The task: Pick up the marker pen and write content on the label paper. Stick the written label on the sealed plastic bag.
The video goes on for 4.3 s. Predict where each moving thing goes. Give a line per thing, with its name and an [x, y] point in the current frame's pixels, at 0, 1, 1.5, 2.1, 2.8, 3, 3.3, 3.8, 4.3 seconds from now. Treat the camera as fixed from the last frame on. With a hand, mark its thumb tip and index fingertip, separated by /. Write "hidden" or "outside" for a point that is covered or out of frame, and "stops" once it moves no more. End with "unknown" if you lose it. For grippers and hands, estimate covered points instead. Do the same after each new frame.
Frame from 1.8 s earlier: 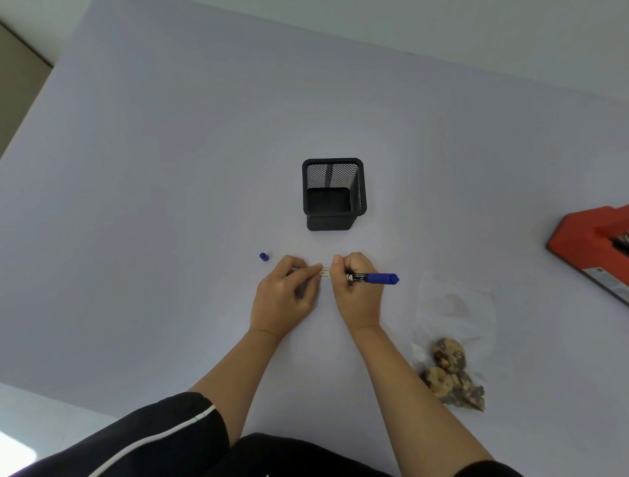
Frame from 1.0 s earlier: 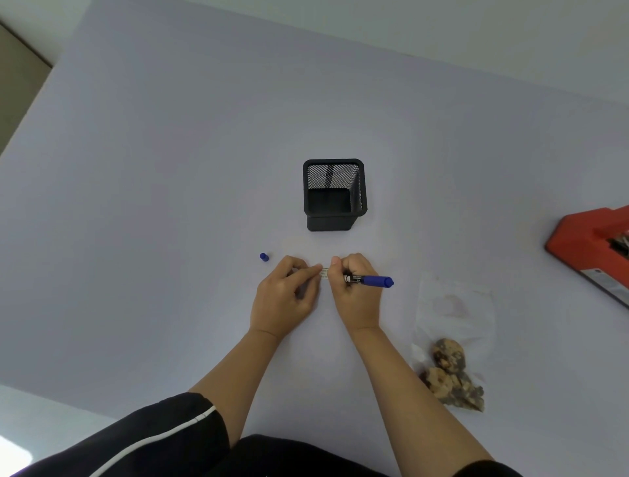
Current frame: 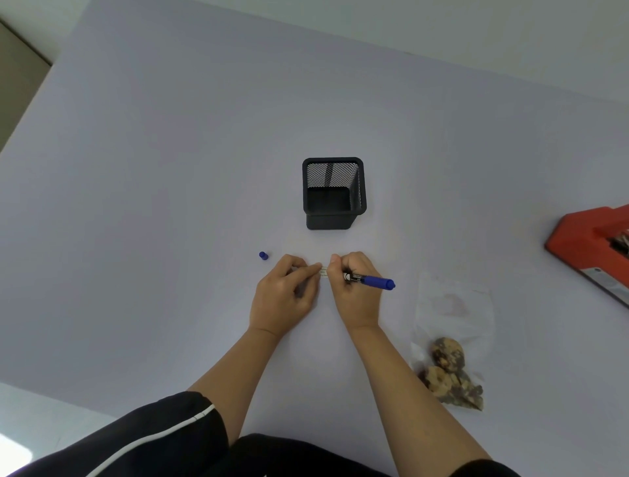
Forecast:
blue marker pen: [362, 279] [441, 283] [455, 293] [451, 308] [418, 278] [408, 192] [363, 161] [335, 181] [345, 193]
small blue pen cap: [263, 256] [263, 256] [288, 257] [333, 261] [329, 251] [338, 208] [321, 199] hidden hidden
small white written label: [323, 271] [323, 271] [323, 271] [323, 271] [323, 271] [323, 271] [323, 271] [323, 271] [335, 278]
left hand: [314, 274]/[318, 266] [320, 277]/[316, 261] [268, 273]/[269, 260] [325, 259]/[334, 257] [321, 237]/[331, 248] [324, 207]/[331, 208] [297, 179]/[293, 165] [292, 194]/[293, 180] [325, 282]/[322, 268]
right hand: [338, 256]/[342, 277] [400, 248]/[387, 272] [427, 248]/[414, 259] [415, 245]/[409, 252] [378, 219]/[385, 219] [444, 139]/[443, 137] [407, 125]/[401, 128] [357, 161]/[376, 131] [347, 282]/[346, 263]

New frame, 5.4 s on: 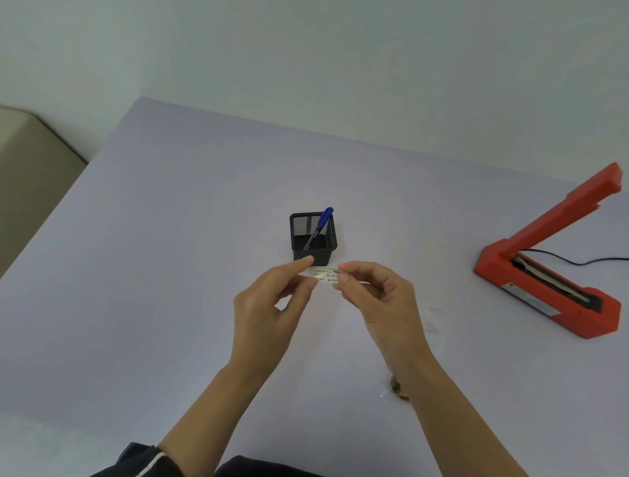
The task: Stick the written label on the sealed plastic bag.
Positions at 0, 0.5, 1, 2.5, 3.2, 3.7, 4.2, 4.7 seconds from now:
small white written label: [323, 274] [333, 275] [334, 270] [340, 281] [307, 277] [302, 304] [426, 328] [427, 328]
left hand: [312, 280]/[311, 257] [311, 281]/[315, 271] [317, 274]/[316, 261] [317, 275]/[325, 273] [288, 279]/[293, 278] [286, 304]/[289, 303] [404, 321]/[405, 323] [406, 323]/[405, 325]
right hand: [339, 276]/[336, 268] [346, 275]/[342, 268] [350, 271]/[347, 263] [349, 284]/[343, 275] [325, 299]/[323, 298] [333, 292]/[332, 288] [435, 338]/[440, 320] [430, 337]/[438, 318]

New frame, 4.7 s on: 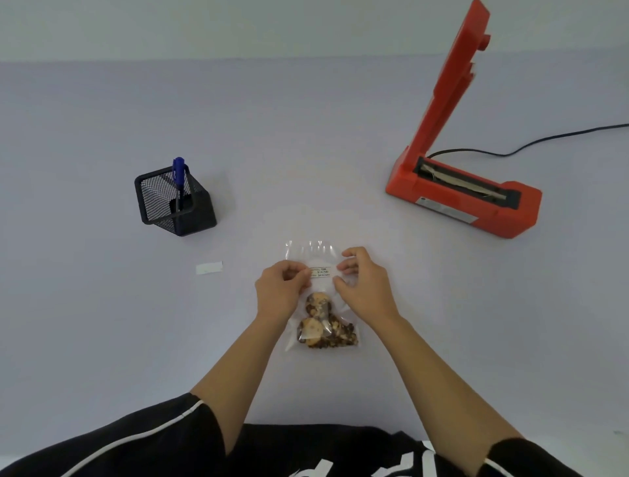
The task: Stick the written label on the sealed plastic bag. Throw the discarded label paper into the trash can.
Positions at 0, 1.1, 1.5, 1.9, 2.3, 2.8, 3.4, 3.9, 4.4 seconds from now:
small white written label: [320, 272] [323, 273] [319, 274] [319, 274] [319, 274] [319, 274] [319, 274] [293, 89] [299, 78]
clear plastic bag of dried herbs: [321, 300] [321, 300] [321, 300] [321, 300] [321, 300] [321, 300] [305, 260] [293, 116] [298, 96]
left hand: [306, 270]/[307, 272] [317, 275]/[307, 275] [293, 301]/[303, 279] [297, 299]/[307, 269] [299, 294]/[304, 272] [274, 287]/[269, 264] [286, 270]/[265, 250] [272, 120]/[256, 103] [279, 98]/[265, 87]
right hand: [335, 278]/[342, 255] [329, 272]/[338, 254] [330, 273]/[338, 254] [324, 266]/[337, 253] [328, 265]/[339, 251] [366, 277]/[370, 264] [311, 263]/[339, 237] [298, 117]/[326, 97] [302, 95]/[328, 80]

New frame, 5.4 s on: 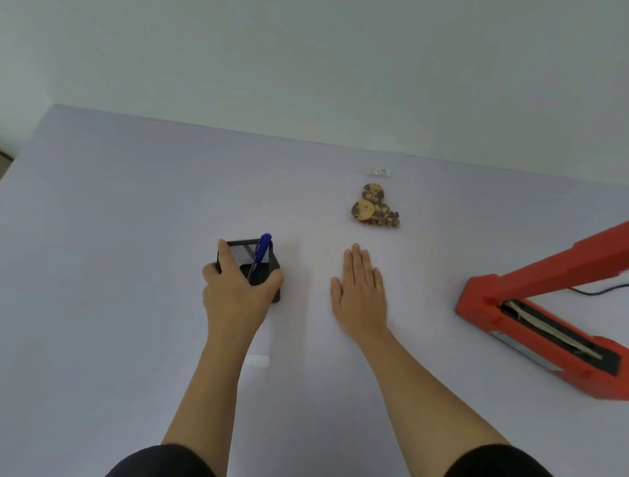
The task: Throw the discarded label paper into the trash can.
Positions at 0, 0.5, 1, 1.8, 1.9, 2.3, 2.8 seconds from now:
white label backing paper: [258, 361] [258, 361] [258, 361] [258, 353] [257, 352] [195, 389] outside
black mesh pen holder: [252, 268] [320, 148] [322, 137] stops
left hand: [280, 269]/[221, 235] [345, 146]/[302, 118] [329, 156]/[299, 133] [248, 356]/[245, 345] [247, 356]/[244, 349] [181, 397]/[184, 397] outside
right hand: [338, 278]/[352, 251] [339, 279]/[353, 253] [340, 275]/[353, 248] [294, 367]/[311, 338] [292, 375]/[311, 345] [234, 422]/[255, 384] outside

